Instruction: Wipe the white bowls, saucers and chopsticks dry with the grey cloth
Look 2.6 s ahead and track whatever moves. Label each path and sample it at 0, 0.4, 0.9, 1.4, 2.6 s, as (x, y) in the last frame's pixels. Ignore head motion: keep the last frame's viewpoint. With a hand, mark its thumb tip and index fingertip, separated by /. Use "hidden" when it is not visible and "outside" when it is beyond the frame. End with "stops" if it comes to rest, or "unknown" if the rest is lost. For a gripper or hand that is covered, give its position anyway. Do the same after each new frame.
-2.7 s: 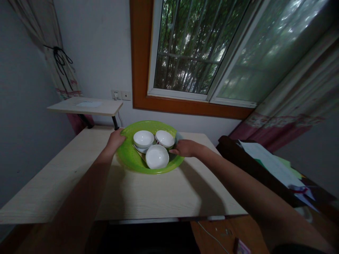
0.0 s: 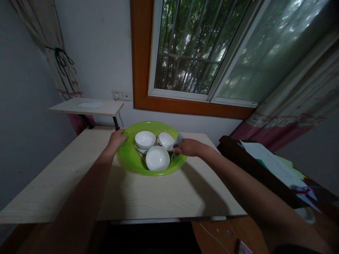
grey cloth: (179, 142) (182, 146) (182, 143) (183, 148) (182, 143)
right hand: (172, 152)/(180, 155) (170, 155)/(177, 162) (170, 156)/(181, 162) (168, 159)/(180, 165) (175, 157)/(181, 161)

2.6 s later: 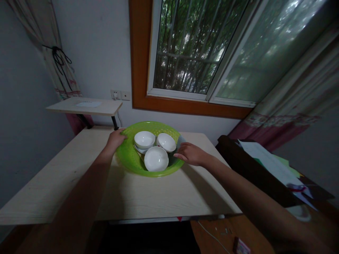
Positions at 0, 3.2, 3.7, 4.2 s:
grey cloth: (181, 143) (178, 138) (176, 139) (175, 138)
left hand: (127, 136)/(128, 130) (125, 143)/(123, 133) (125, 141)/(129, 134) (127, 139)/(130, 132)
right hand: (175, 156)/(180, 160) (174, 147)/(180, 152) (173, 147)/(176, 150) (172, 148)/(177, 150)

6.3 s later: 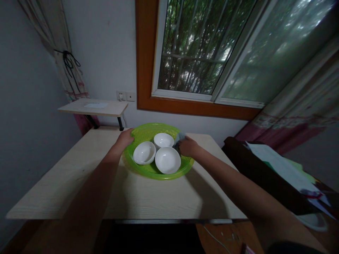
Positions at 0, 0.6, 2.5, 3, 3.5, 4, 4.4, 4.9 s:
grey cloth: (180, 140) (178, 138) (190, 146) (189, 146) (189, 145) (180, 140) stops
right hand: (181, 150)/(180, 150) (180, 149)/(181, 150) (184, 158)/(187, 164) unknown

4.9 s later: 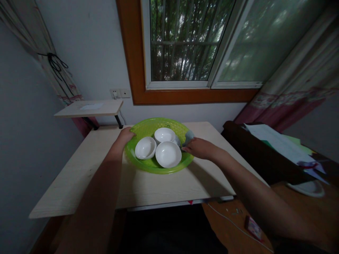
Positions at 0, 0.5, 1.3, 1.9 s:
grey cloth: (178, 130) (179, 130) (186, 134) (180, 128)

